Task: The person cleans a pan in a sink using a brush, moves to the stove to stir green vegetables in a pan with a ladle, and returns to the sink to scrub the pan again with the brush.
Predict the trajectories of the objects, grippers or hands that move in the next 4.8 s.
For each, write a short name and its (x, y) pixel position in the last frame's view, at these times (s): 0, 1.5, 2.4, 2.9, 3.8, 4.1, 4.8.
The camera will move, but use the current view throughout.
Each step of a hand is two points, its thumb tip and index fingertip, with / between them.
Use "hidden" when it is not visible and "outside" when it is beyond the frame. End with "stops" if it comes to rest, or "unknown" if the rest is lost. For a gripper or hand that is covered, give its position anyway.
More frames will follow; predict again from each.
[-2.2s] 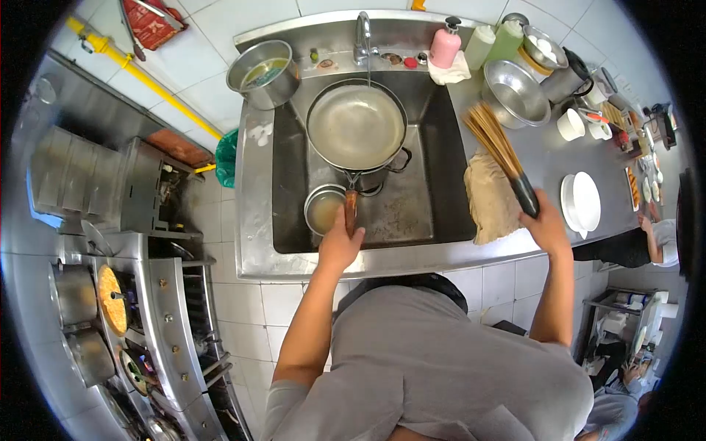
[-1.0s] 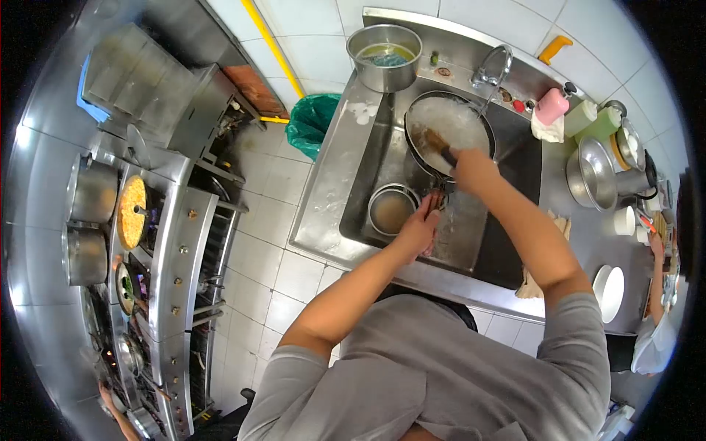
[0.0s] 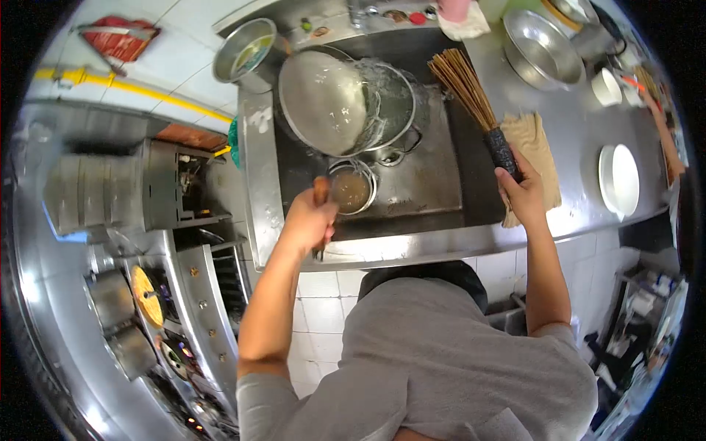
metal frying pan with wooden handle: (325, 104) (330, 158) (336, 152) (335, 151) (334, 148) (344, 147) (349, 143)
bamboo pot brush with black handle: (478, 112) (323, 171) (328, 191) (322, 162) (352, 189) (357, 173) (341, 158)
left hand: (337, 203)/(331, 206) (366, 250)/(362, 258) (369, 247)/(365, 254) (365, 249)/(360, 251) (360, 246)/(357, 249) (314, 246)/(304, 233) (303, 243)/(302, 226)
right hand: (496, 168)/(503, 145) (341, 195)/(348, 187) (354, 204)/(360, 192) (355, 189)/(346, 165) (381, 207)/(363, 184) (380, 187)/(379, 176) (366, 181)/(374, 166)

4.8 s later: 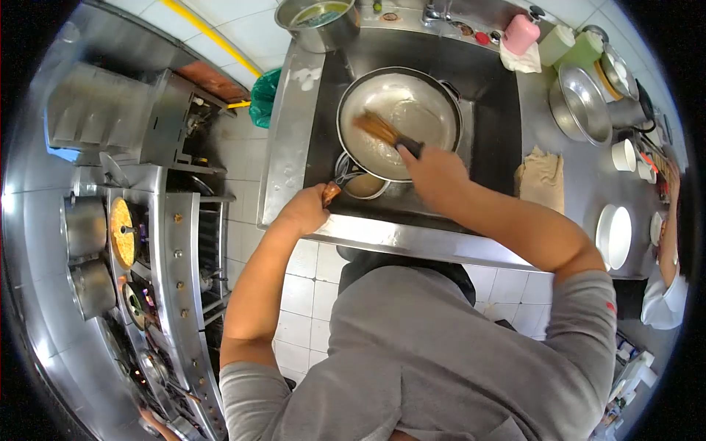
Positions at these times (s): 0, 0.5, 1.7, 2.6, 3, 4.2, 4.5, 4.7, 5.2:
metal frying pan with wooden handle: (399, 125) (395, 120) (396, 122) (402, 123) (408, 118) (420, 121) (421, 122) (437, 123) (459, 101)
bamboo pot brush with black handle: (390, 136) (400, 135) (386, 124) (390, 114) (441, 115) (435, 65) (506, 121) (522, 112) (565, 171)
left hand: (325, 209)/(326, 192) (326, 209)/(325, 194) (340, 213)/(337, 198) (378, 223)/(369, 209) (384, 212)/(372, 201) (385, 213)/(378, 198) (398, 208)/(395, 207) (408, 216)/(405, 209) (391, 211)/(390, 198)
right hand: (409, 165)/(418, 154) (440, 159)/(427, 138) (428, 127)/(430, 128) (402, 153)/(390, 123) (450, 165)/(450, 156) (465, 77)/(454, 67) (534, 130)/(542, 125) (552, 144)/(558, 128) (554, 220)/(570, 208)

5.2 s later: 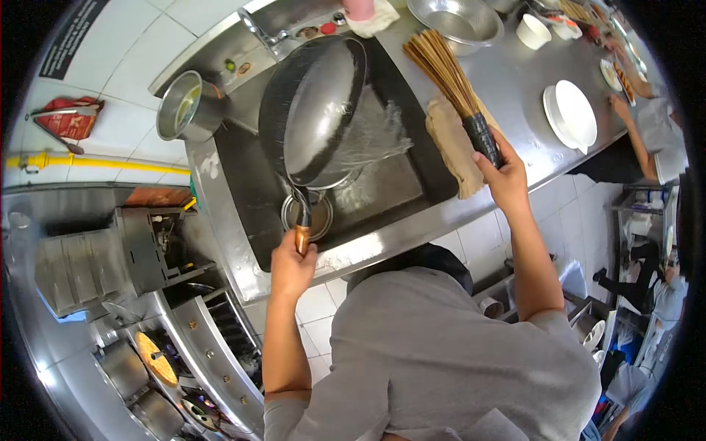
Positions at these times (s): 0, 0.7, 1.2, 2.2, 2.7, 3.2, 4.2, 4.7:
metal frying pan with wooden handle: (316, 112) (225, 140) (237, 130) (236, 139) (283, 152) (287, 143) stops
bamboo pot brush with black handle: (458, 97) (448, 80) (282, 178) (271, 124) (349, 75) (331, 147) (295, 124) (279, 141)
left hand: (316, 243)/(308, 234) (305, 278)/(293, 273) (310, 278)/(297, 274) (304, 278)/(290, 271) (320, 242)/(310, 241) (318, 217)/(315, 222) (302, 211)/(305, 205) (302, 214)/(309, 213)
right hand: (476, 153)/(489, 128) (461, 135)/(472, 110) (359, 188)/(325, 161) (338, 147)/(317, 113) (396, 114)/(400, 79) (371, 138)/(359, 113) (322, 123)/(317, 109) (311, 150)/(294, 128)

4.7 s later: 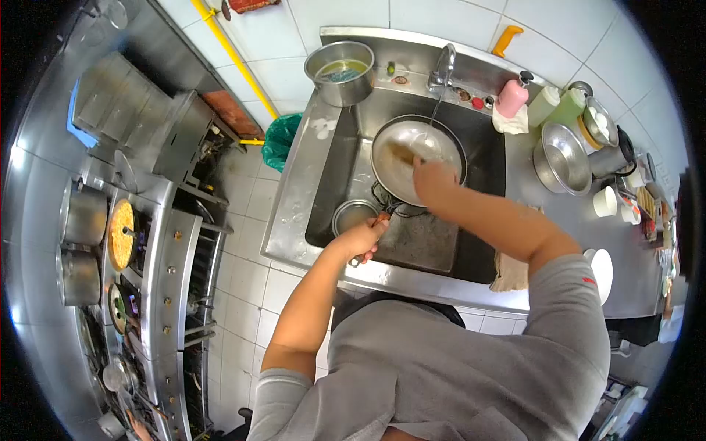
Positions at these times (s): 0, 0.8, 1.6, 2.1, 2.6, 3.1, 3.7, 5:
metal frying pan with wooden handle: (417, 163) (414, 139) (421, 143) (429, 152) (428, 162) (434, 166) (444, 164) (442, 163)
bamboo pot brush with black handle: (408, 157) (408, 169) (445, 193) (464, 124) (450, 121) (462, 141) (421, 175) (442, 167)
left hand: (387, 221)/(387, 224) (382, 197)/(376, 204) (380, 207)/(369, 204) (396, 211)/(386, 217) (398, 217)/(394, 221) (397, 217)/(394, 223) (405, 217)/(402, 217) (404, 219)/(399, 223)
right hand: (426, 181)/(424, 157) (419, 172)/(423, 178) (456, 206)/(457, 198) (495, 143)/(485, 127) (489, 139)/(477, 122) (482, 168)/(487, 152) (424, 193)/(422, 186) (474, 190)/(467, 170)

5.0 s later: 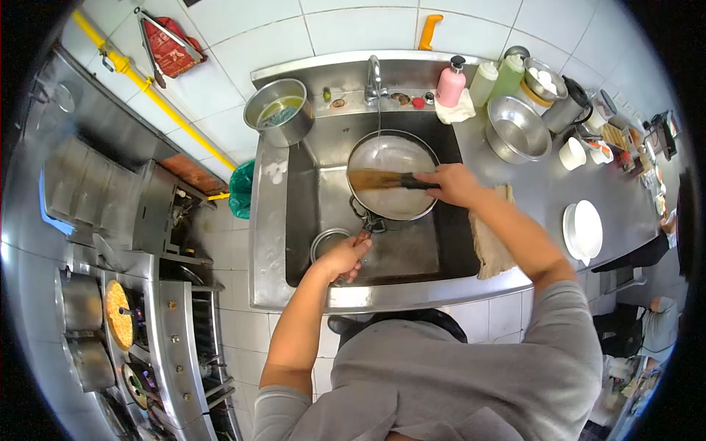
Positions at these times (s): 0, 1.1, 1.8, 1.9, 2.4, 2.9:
metal frying pan with wooden handle: (393, 176) (380, 169) (350, 179) (356, 180) (375, 181) (369, 174)
bamboo pot brush with black handle: (394, 180) (410, 186) (361, 195) (387, 198) (506, 216) (504, 211)
left hand: (371, 241)/(368, 245) (372, 248)/(363, 252) (367, 249)/(360, 255) (363, 252)/(359, 253) (319, 280)/(313, 266) (371, 259)/(367, 261)
right hand: (431, 192)/(419, 175) (435, 192)/(436, 180) (377, 200)/(379, 188) (417, 202)/(411, 186) (516, 247)/(526, 231) (503, 242)/(522, 215)

